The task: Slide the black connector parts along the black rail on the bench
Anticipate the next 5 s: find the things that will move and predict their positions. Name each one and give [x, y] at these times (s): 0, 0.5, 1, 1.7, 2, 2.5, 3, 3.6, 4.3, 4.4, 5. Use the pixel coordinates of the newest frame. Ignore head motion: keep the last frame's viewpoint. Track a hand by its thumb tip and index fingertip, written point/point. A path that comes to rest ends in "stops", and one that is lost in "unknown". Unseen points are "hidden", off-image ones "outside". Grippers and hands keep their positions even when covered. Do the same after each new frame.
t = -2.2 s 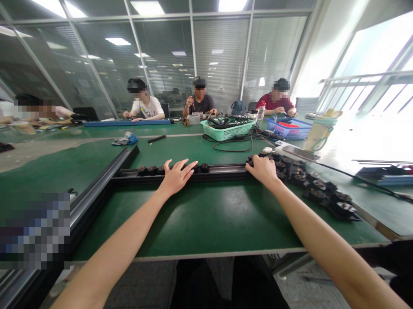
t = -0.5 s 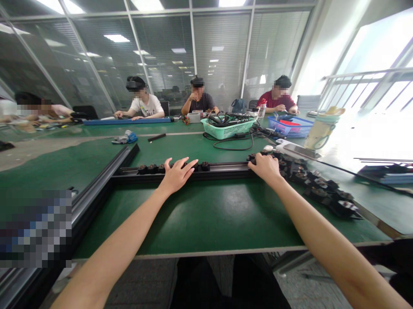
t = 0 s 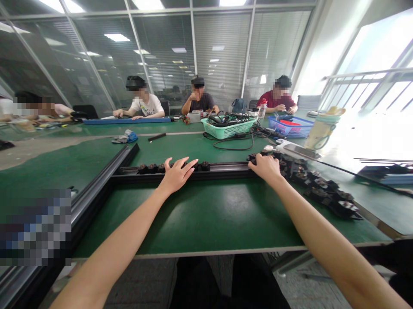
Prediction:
right hand: [251, 162]/[257, 161] [251, 162]/[257, 161] [252, 162]/[258, 161] [253, 162]/[260, 161] [254, 161]/[260, 161] [255, 162]/[262, 161] [255, 162]/[262, 161] [256, 162]/[266, 160] [260, 162]/[267, 161] [260, 162]/[267, 161] [264, 161]/[270, 159]

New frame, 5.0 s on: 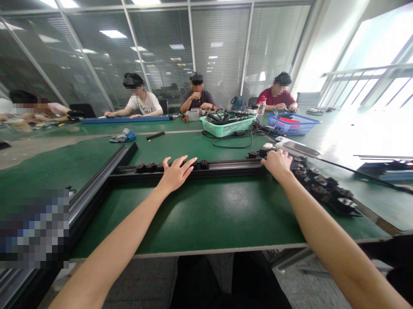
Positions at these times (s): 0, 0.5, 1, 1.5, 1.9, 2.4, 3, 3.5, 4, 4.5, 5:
right hand: [263, 159]/[270, 157] [268, 160]/[273, 158] [266, 155]/[265, 149] [241, 158]/[237, 153] [209, 181]/[202, 168] [208, 182]/[200, 167] [210, 181]/[201, 167] [211, 180]/[201, 165] [211, 180]/[203, 166] stops

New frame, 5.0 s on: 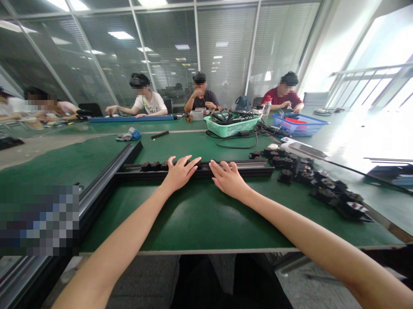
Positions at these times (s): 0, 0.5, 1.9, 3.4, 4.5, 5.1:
right hand: [215, 178]/[209, 165] [215, 178]/[210, 165] [219, 171]/[217, 166] [225, 167]/[227, 171] [229, 164]/[228, 154] [231, 163]/[226, 160]

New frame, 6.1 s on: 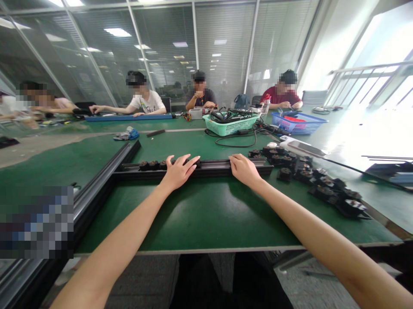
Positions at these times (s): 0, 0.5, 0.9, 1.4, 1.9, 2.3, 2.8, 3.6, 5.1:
right hand: [232, 161]/[227, 160] [233, 161]/[229, 161] [232, 160]/[230, 162] [235, 160]/[233, 163] [235, 160]/[236, 161] [236, 160]/[236, 163] [238, 159]/[238, 162] [238, 160]/[239, 161] [238, 161]/[246, 161]

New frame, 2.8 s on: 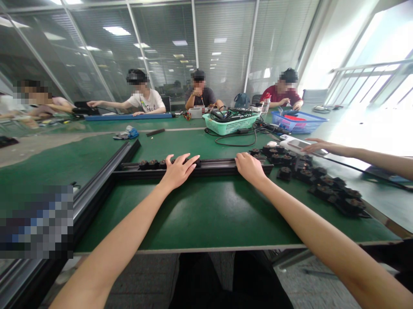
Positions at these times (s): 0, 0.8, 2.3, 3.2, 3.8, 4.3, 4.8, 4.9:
right hand: [237, 159]/[237, 162] [238, 159]/[238, 160] [238, 160]/[245, 160] stops

